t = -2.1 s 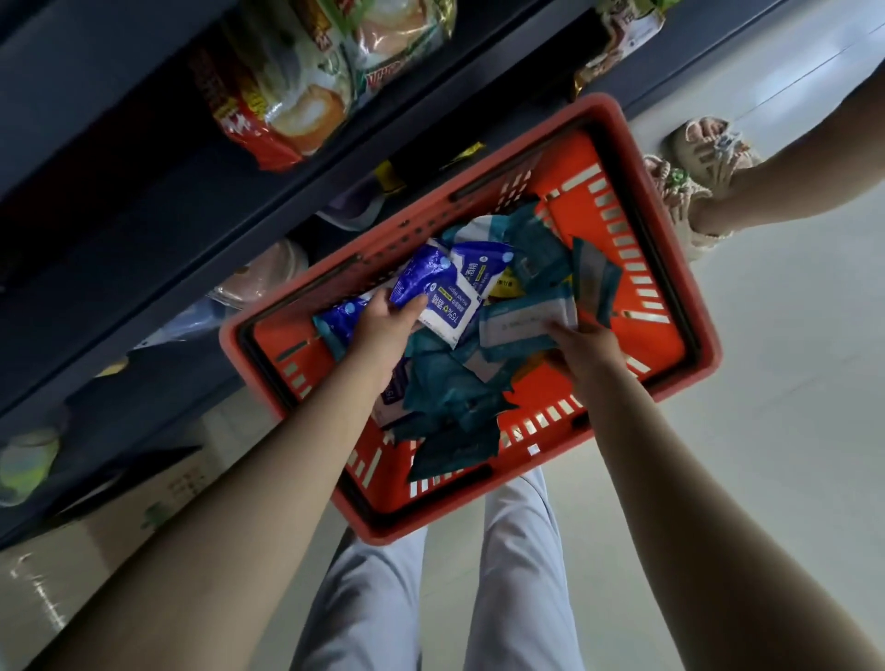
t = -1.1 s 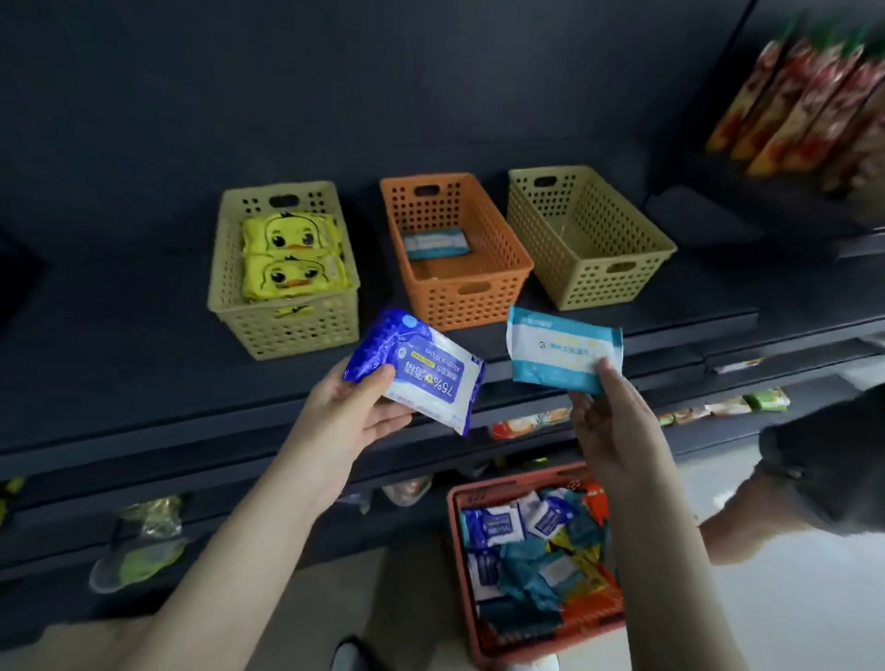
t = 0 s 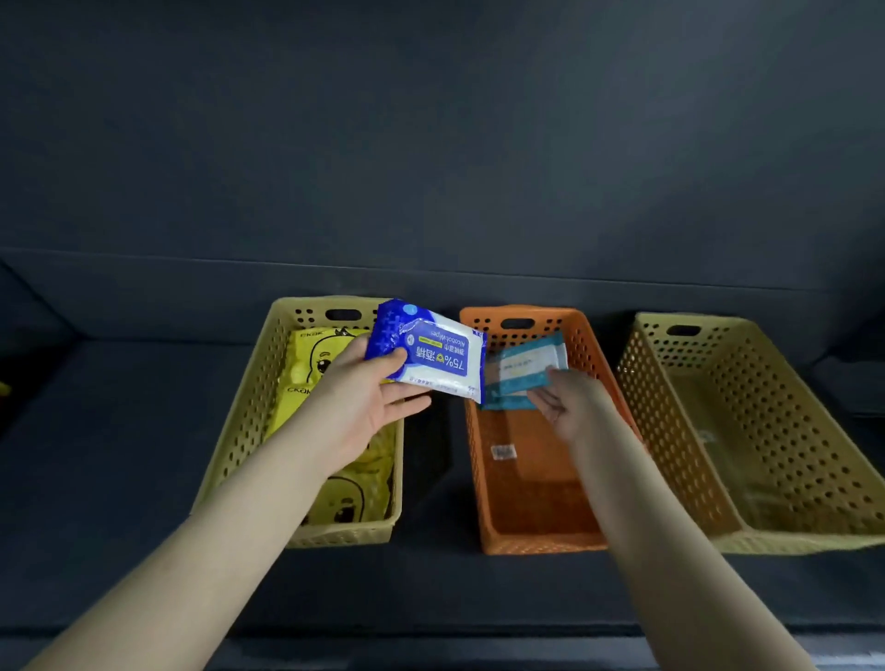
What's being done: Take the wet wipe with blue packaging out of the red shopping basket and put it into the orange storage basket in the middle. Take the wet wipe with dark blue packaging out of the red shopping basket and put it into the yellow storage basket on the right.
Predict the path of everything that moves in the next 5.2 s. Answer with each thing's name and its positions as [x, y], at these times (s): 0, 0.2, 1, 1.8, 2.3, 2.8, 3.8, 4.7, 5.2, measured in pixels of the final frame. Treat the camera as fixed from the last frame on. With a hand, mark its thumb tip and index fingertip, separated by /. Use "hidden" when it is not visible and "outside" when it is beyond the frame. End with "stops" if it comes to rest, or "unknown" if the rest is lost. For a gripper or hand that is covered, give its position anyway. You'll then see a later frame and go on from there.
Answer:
dark blue alcohol wipes pack: [429, 351] [420, 348] [446, 345] [727, 384] [687, 383] [692, 397] stops
light blue wet wipes pack: [527, 365] [524, 372] [534, 385] stops
left hand: [408, 357]/[407, 338] [399, 350]/[398, 337] [411, 325]/[417, 321] [683, 360]/[655, 307] [681, 363]/[655, 311] [680, 358]/[656, 311] outside outside outside
right hand: [543, 372]/[542, 372] [544, 373]/[542, 373] [552, 343]/[549, 346] [711, 392]/[712, 402] [672, 395]/[675, 400] [717, 370]/[713, 387] outside outside outside

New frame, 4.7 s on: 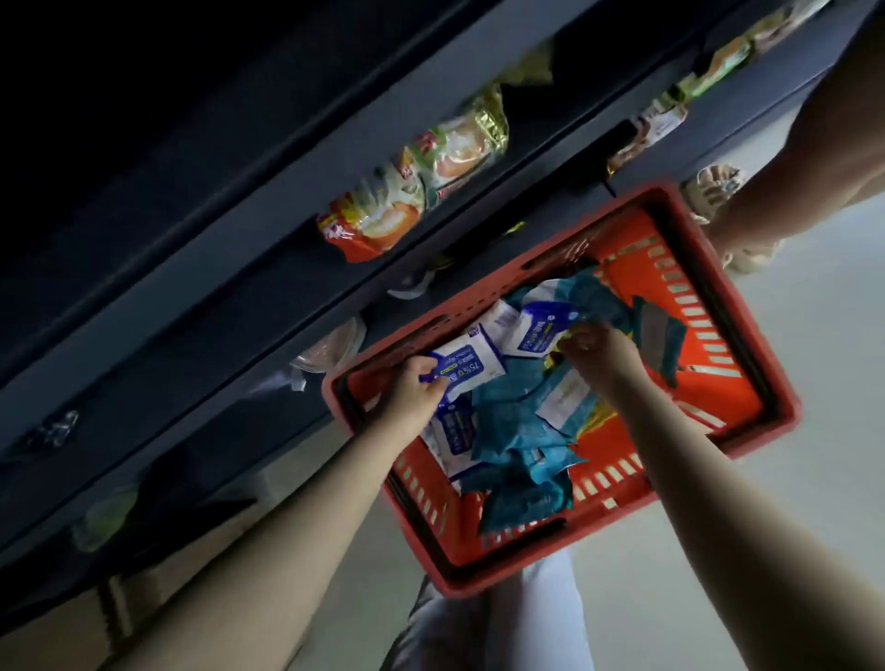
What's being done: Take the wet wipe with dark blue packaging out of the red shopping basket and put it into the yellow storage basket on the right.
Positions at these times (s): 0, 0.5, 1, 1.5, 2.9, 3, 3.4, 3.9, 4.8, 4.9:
dark blue alcohol wipes pack: [539, 328] [544, 337] [618, 334] hidden hidden hidden hidden hidden hidden hidden
dark blue alcohol wipes pack: [463, 364] [479, 376] [480, 380] [46, 603] hidden hidden hidden hidden hidden hidden
left hand: [442, 381]/[437, 369] [466, 380]/[430, 354] [481, 381]/[460, 377] outside unknown
right hand: [560, 342]/[565, 338] [553, 335]/[571, 327] [617, 343]/[631, 336] unknown

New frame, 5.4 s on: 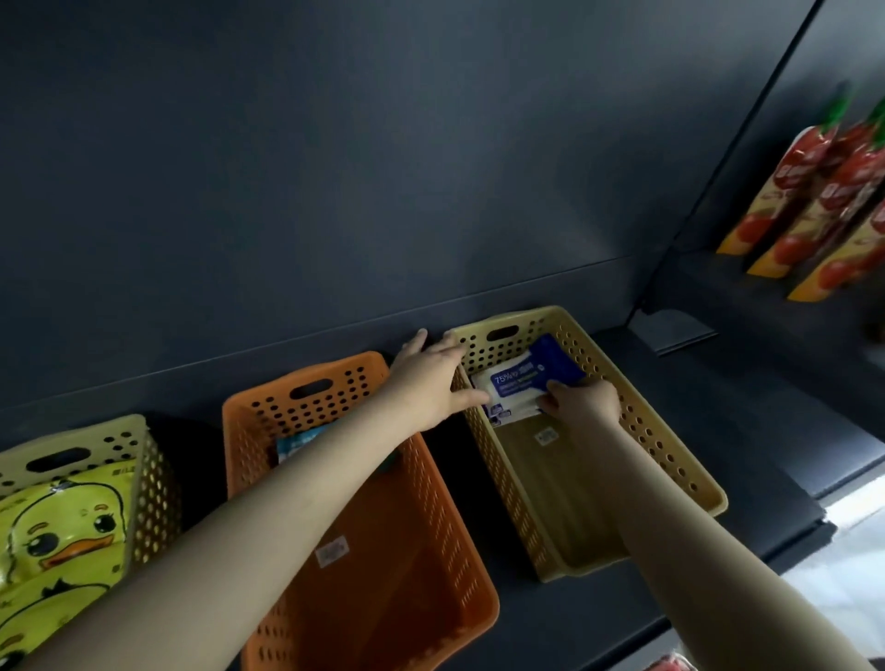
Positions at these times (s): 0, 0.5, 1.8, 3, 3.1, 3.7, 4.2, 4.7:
left hand: [490, 388]/[464, 334] [488, 389]/[468, 340] [485, 384]/[468, 333] outside outside outside outside outside
right hand: [551, 380]/[559, 386] [543, 397]/[554, 409] [565, 366]/[569, 391] outside outside outside outside outside

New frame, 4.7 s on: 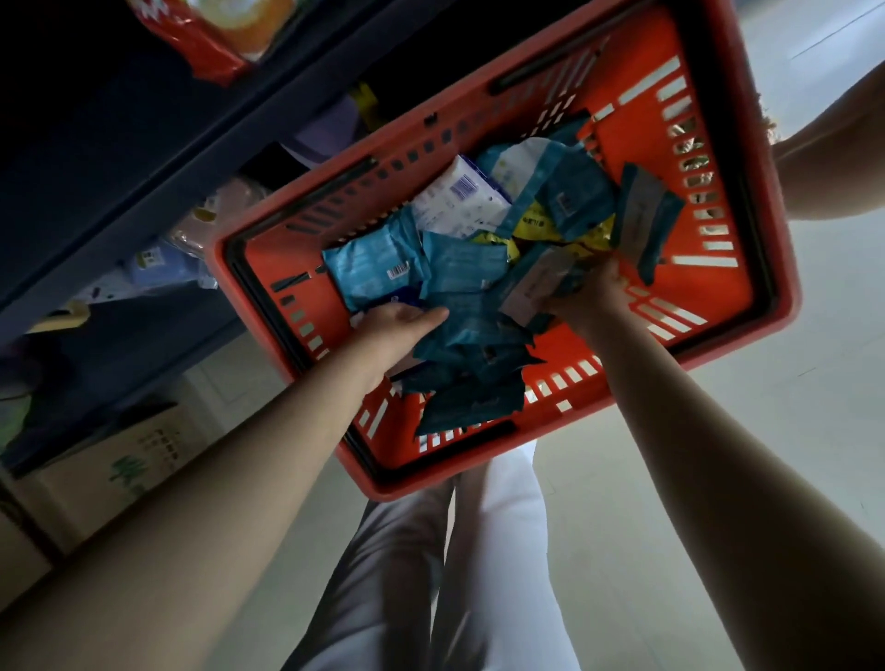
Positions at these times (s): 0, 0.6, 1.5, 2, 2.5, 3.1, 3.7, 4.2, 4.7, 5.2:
light blue wet wipes pack: [536, 286] [559, 264] hidden hidden hidden hidden hidden hidden hidden hidden
light blue wet wipes pack: [463, 270] [430, 282] hidden hidden hidden hidden hidden hidden hidden hidden
left hand: [448, 303]/[438, 319] [419, 286]/[407, 270] unknown
right hand: [537, 300]/[582, 262] [565, 288]/[563, 271] unknown

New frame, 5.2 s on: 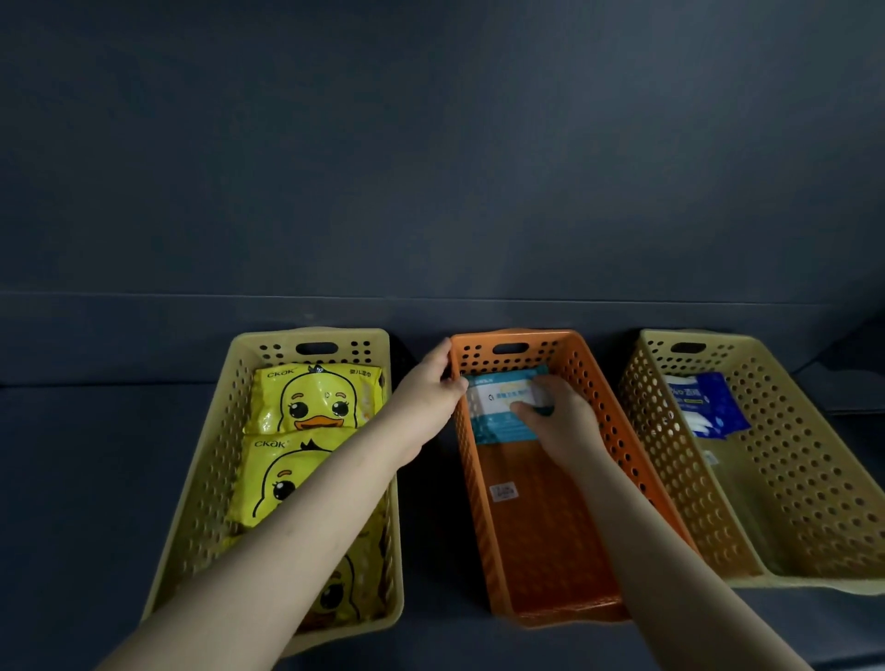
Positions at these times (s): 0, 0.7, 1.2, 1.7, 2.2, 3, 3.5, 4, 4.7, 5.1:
light blue wet wipes pack: [509, 396] [524, 408] stops
left hand: [464, 378]/[455, 335] [426, 415]/[435, 370] outside outside outside outside outside outside outside outside
right hand: [516, 403]/[533, 376] [576, 445]/[593, 387] outside outside outside outside outside outside outside outside

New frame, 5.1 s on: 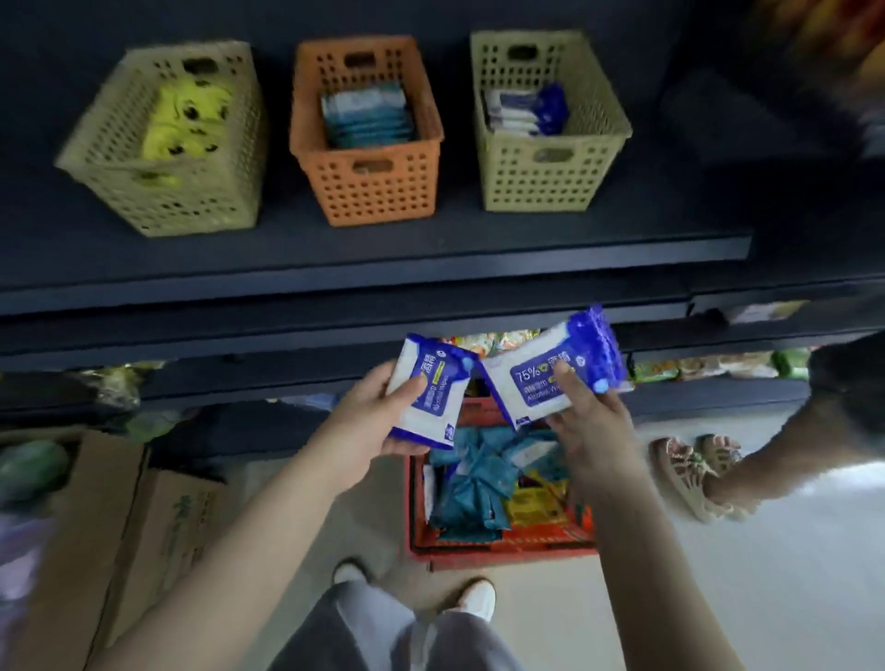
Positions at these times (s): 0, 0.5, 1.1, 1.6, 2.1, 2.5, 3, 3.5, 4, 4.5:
dark blue alcohol wipes pack: [553, 368] [347, 208] [340, 76] outside [523, 67] [522, 77] [491, 45] [491, 45] hidden hidden
dark blue alcohol wipes pack: [431, 390] [174, 252] [157, 81] [373, 12] [430, 14] [432, 23] [470, 19] [544, 65] [525, 74] [522, 77]
left hand: [423, 379]/[426, 370] [154, 241]/[161, 225] [132, 53]/[144, 53] outside/[364, 3] outside/[418, 10] outside/[422, 19] outside/[458, 11] [472, 24]/[469, 12] [478, 52]/[480, 31] [477, 54]/[479, 34]
right hand: [552, 370]/[550, 364] [373, 187]/[384, 185] [367, 73]/[394, 99] [559, 5]/[561, 30] [534, 80]/[533, 95] [532, 88]/[541, 108] [525, 20]/[507, 53] [541, 68]/[541, 93] [525, 82]/[536, 103] [524, 84]/[545, 98]

